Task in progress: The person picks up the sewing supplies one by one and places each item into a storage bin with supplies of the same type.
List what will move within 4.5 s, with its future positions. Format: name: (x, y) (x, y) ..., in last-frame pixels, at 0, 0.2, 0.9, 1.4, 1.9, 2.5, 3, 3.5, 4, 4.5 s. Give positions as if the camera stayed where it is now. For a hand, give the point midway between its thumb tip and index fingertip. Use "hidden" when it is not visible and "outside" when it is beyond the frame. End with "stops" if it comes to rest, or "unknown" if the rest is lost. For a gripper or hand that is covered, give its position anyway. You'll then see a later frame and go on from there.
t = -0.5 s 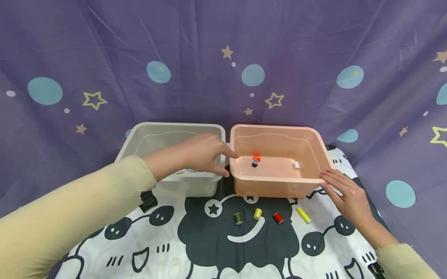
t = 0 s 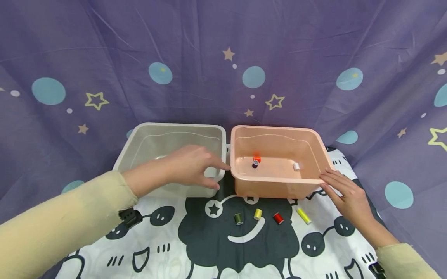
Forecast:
left hand: (219, 180) (219, 190) (222, 214) (227, 220) (230, 219) (234, 222) (236, 223) (236, 224) stops

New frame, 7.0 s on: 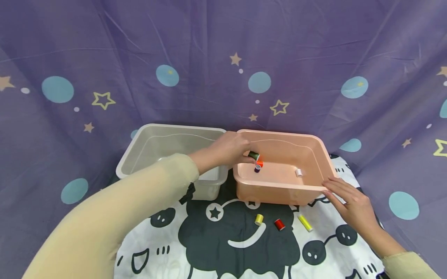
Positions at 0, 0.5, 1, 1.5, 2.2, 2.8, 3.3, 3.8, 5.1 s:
dark green thread spool: (254, 156) (258, 149) (260, 149) (261, 158) (257, 177) stops
left hand: (251, 161) (255, 156) (254, 154) (252, 158) (257, 156) (256, 156) (252, 167) (253, 184) (253, 218)

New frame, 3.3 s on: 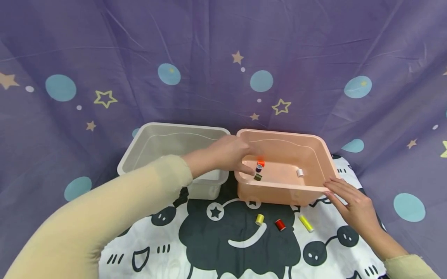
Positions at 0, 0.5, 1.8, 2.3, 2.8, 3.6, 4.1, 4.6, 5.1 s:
short yellow thread spool: (260, 219) (260, 219) (260, 219) (260, 219) (259, 220) (260, 222) (263, 219) (269, 205) (266, 170)
left hand: (253, 167) (254, 184) (254, 218) (256, 219) (257, 222) (257, 224) (260, 222) (267, 208) (262, 173)

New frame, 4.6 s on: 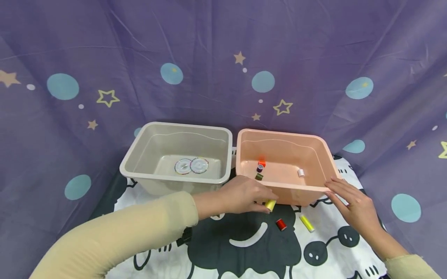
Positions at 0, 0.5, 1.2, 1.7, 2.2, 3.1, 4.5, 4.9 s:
short yellow thread spool: (270, 205) (268, 169) (270, 154) (271, 150) (274, 151) (270, 165) stops
left hand: (268, 208) (263, 173) (265, 158) (268, 155) (271, 155) (271, 150) (258, 171) (257, 176)

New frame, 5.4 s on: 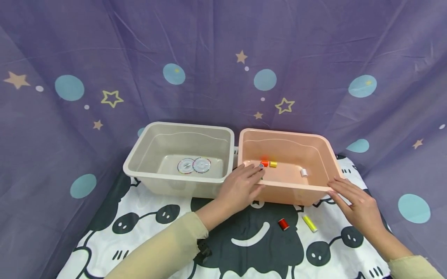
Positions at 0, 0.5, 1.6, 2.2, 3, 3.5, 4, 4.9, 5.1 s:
right hand: (324, 190) (324, 189) (322, 188) (324, 188) (301, 198) (285, 215) (277, 220) stops

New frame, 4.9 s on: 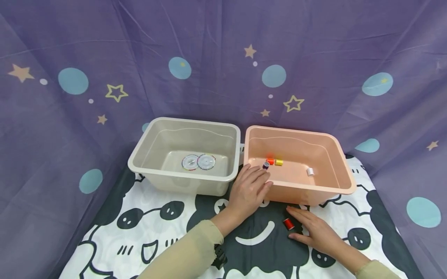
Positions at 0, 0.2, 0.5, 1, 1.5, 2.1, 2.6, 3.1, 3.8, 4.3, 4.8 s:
red thread spool: (288, 224) (288, 224) (288, 224) (288, 224) (288, 225) (292, 221) (296, 214) (299, 191) (299, 154) (292, 142) (285, 147)
right hand: (282, 222) (281, 222) (281, 222) (281, 223) (282, 225) (285, 222) (286, 213) (291, 192) (289, 157) (285, 145) (279, 151)

